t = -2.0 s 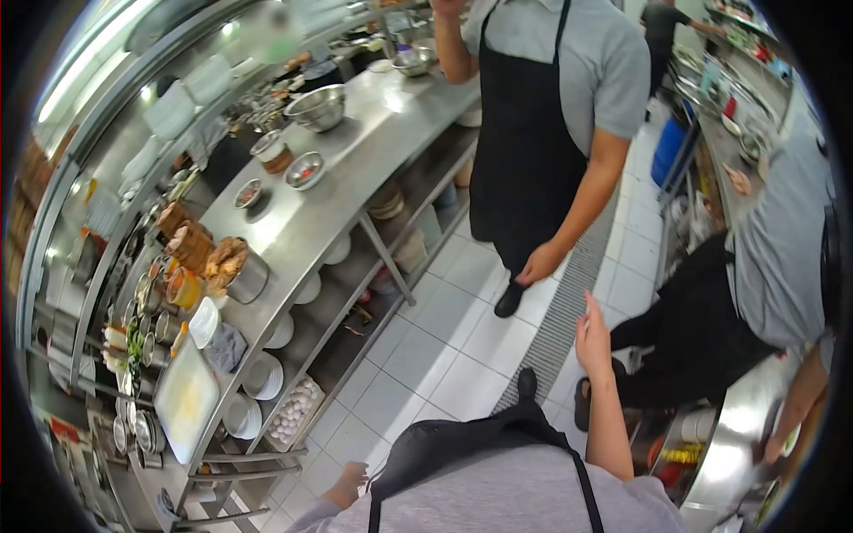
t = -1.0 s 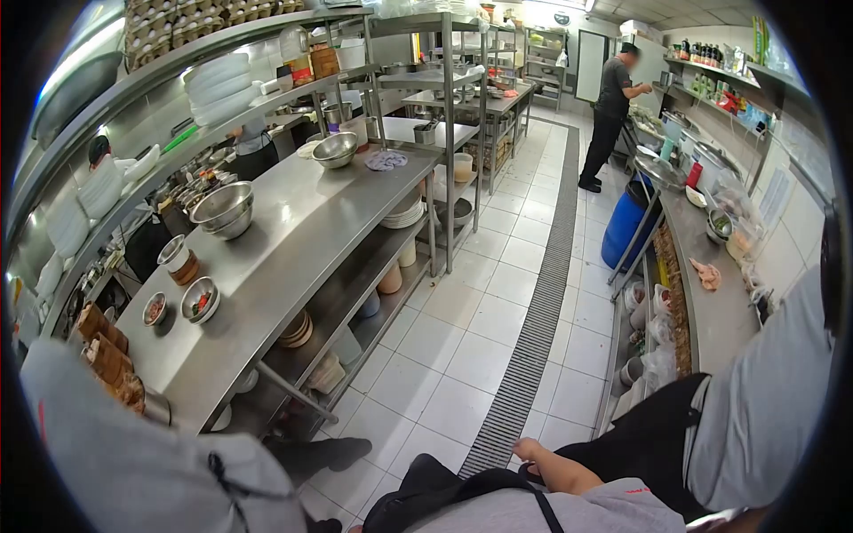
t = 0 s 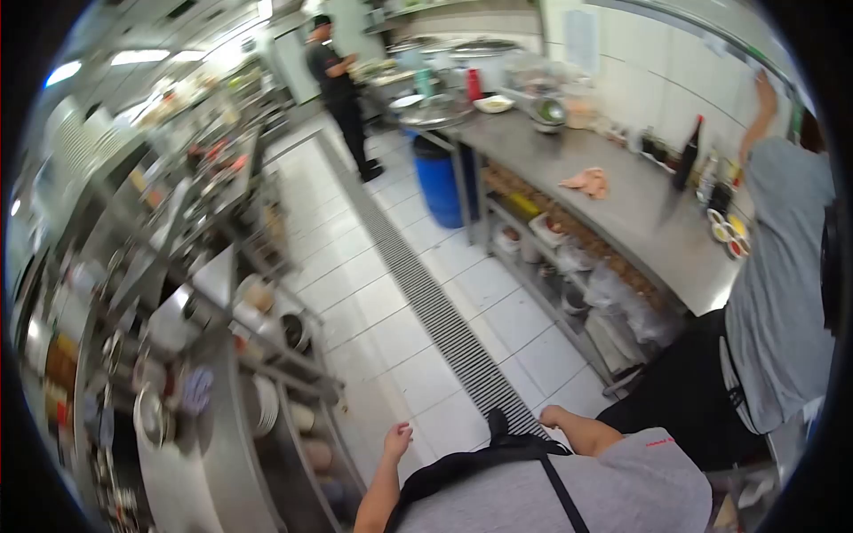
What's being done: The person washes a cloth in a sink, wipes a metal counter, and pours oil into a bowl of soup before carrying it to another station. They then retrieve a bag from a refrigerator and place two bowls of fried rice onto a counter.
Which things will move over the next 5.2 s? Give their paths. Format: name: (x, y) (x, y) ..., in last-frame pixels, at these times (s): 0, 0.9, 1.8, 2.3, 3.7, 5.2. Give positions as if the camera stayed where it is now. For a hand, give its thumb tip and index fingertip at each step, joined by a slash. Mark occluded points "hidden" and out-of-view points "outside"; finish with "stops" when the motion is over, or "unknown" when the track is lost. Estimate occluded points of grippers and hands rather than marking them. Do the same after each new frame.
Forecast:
peach cloth: (586, 183) (586, 170) (471, 178) (456, 149) (533, 176) (533, 176)
steel bowl of green beans: (548, 112) (548, 112) (548, 112) (548, 112) (548, 110) (607, 124)
steel bowl of braised meat: hidden (537, 121) (537, 121) (537, 121) (537, 121) (560, 131)
metal tongs: hidden (551, 120) (551, 120) (551, 120) (553, 119) (630, 122)
left hand: (410, 431)/(407, 427) (438, 244)/(439, 248) (459, 151)/(464, 163) (440, 128)/(445, 129) (511, 129)/(515, 132) (544, 130)/(542, 131)
right hand: (537, 422)/(542, 422) (578, 170)/(584, 163) (459, 158)/(462, 156) (455, 132)/(454, 127) (549, 120)/(554, 116) (612, 125)/(617, 124)

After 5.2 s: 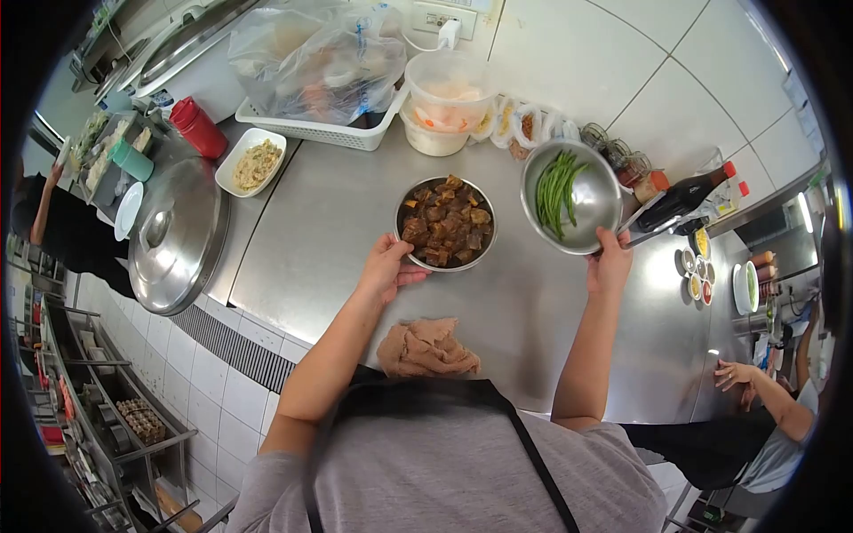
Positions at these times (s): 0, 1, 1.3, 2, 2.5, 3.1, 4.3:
steel bowl of green beans: (570, 196) (461, 227) (466, 223) (524, 146) stops
steel bowl of braised meat: (445, 223) hidden hidden (505, 181) hidden hidden (495, 171)
metal tongs: (645, 223) (581, 221) (584, 238) (615, 237) (607, 162) (572, 90) hidden
left hand: (412, 248)/(405, 241) (408, 248)/(414, 249) (430, 251)/(423, 231) (489, 186)/(478, 172) (497, 234)/(501, 224) stops
right hand: (602, 228)/(607, 218) (546, 228)/(546, 241) (551, 243)/(549, 253) (592, 254)/(591, 246) (590, 186)/(601, 184) (589, 111)/(589, 106) (533, 146)/(519, 122)

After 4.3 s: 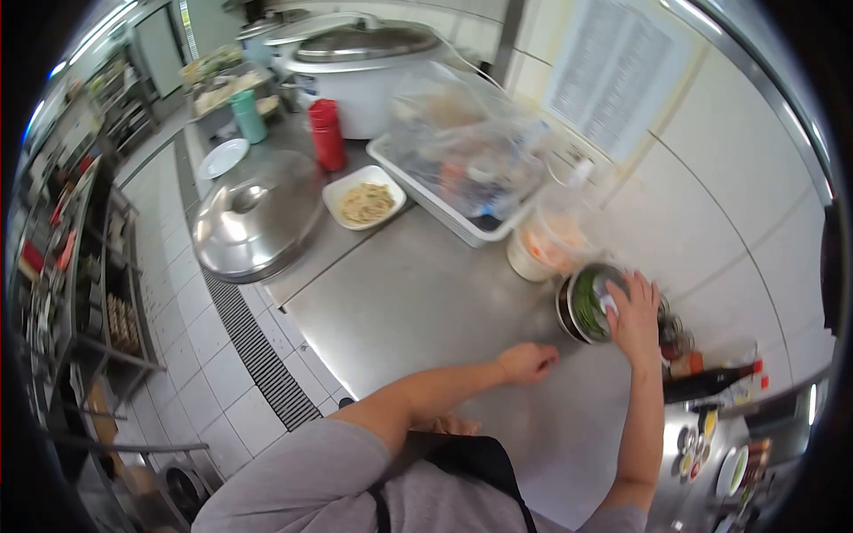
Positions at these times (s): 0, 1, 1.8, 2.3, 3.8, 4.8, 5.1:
peach cloth: (450, 426) (419, 412) (482, 333) (482, 333) hidden hidden hidden
large steel rice cooker lid: (257, 213) (257, 213) (257, 213) (177, 241) (269, 36) (328, 29) (343, 28)
left hand: (546, 367)/(551, 359) (411, 387)/(427, 375) (236, 354)/(244, 338) (141, 326)/(145, 323) (150, 199)/(151, 201) (173, 171)/(173, 175) (174, 172)/(174, 175)
right hand: (613, 311)/(611, 288) (434, 413)/(430, 404) (225, 217)/(226, 199) (141, 232)/(152, 216) (258, 13)/(265, 16) (323, 4)/(332, 5) (338, 5)/(350, 4)

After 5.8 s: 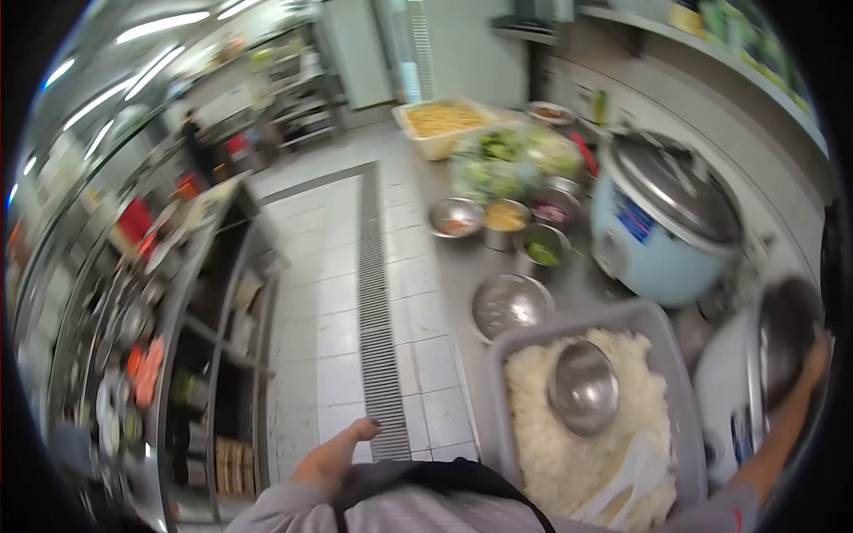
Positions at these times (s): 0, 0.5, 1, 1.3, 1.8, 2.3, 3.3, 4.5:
left hand: (380, 432)/(377, 427) (391, 416)/(388, 410) (387, 401)/(386, 396) (350, 387)/(349, 386) (294, 380)/(297, 383) (307, 261)/(308, 263) (326, 151)/(327, 153) (335, 85)/(335, 87)

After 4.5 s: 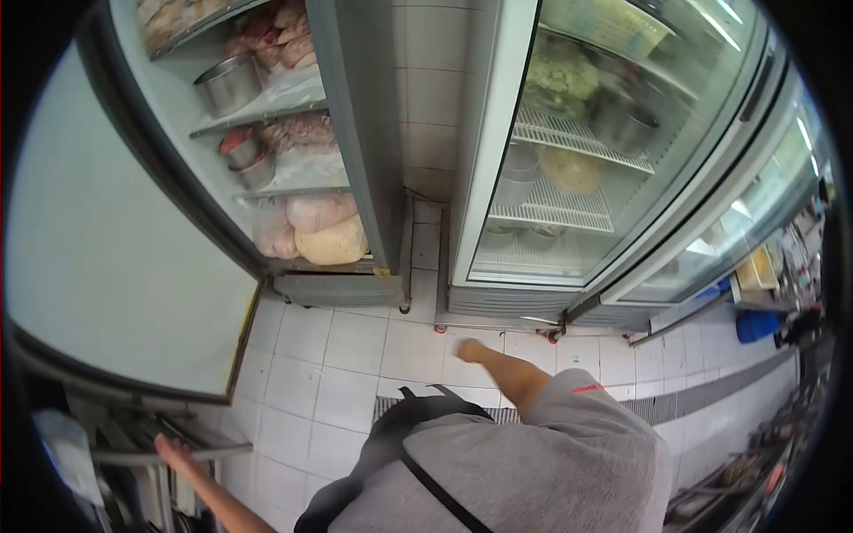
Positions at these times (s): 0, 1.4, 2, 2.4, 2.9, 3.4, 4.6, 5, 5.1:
gray freezer door: (120, 253) (98, 163) (208, 50) (140, 120) stops
gray freezer door: hidden (38, 229) (76, 167) (67, 144) (49, 233) (78, 263) (84, 267) (49, 201) (49, 201)
left hand: (159, 439)/(158, 435) (133, 394)/(134, 372) (93, 122)/(92, 123) (72, 155)/(76, 156) (32, 307)/(32, 300) unknown
right hand: (455, 356)/(461, 356) (144, 334)/(129, 315) (237, 183)/(259, 160) (158, 212)/(155, 192) (132, 197)/(127, 190) (124, 119)/(116, 108) (122, 125)/(111, 114) (115, 139)/(125, 126) (113, 142)/(121, 130)

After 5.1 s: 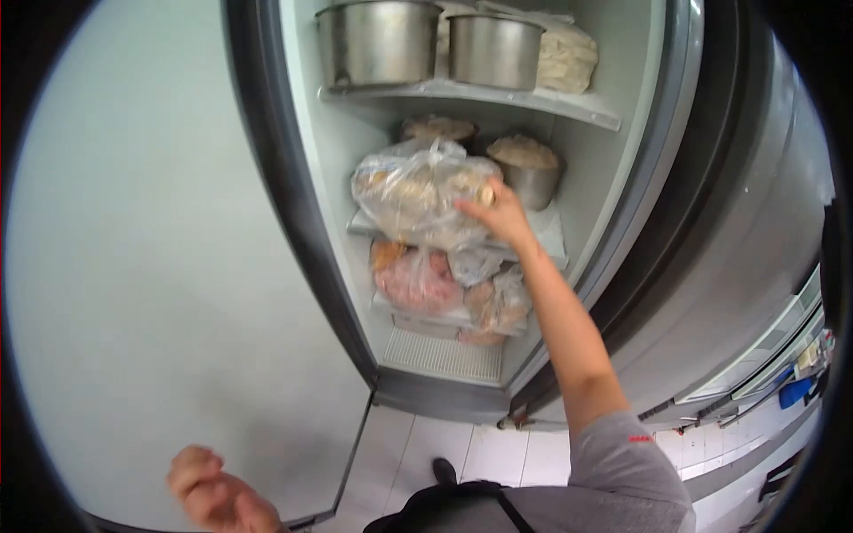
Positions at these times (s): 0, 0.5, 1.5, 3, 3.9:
gray freezer door: (160, 280) (160, 280) (160, 280) (160, 280) (271, 438)
left hand: (245, 505)/(219, 487) (449, 241)/(424, 185) (449, 246)/(423, 183) outside (241, 526)/(249, 529)
right hand: (460, 204)/(472, 187) (464, 227)/(476, 205) (474, 215)/(501, 181) (447, 498)/(445, 494) (541, 503)/(542, 499)

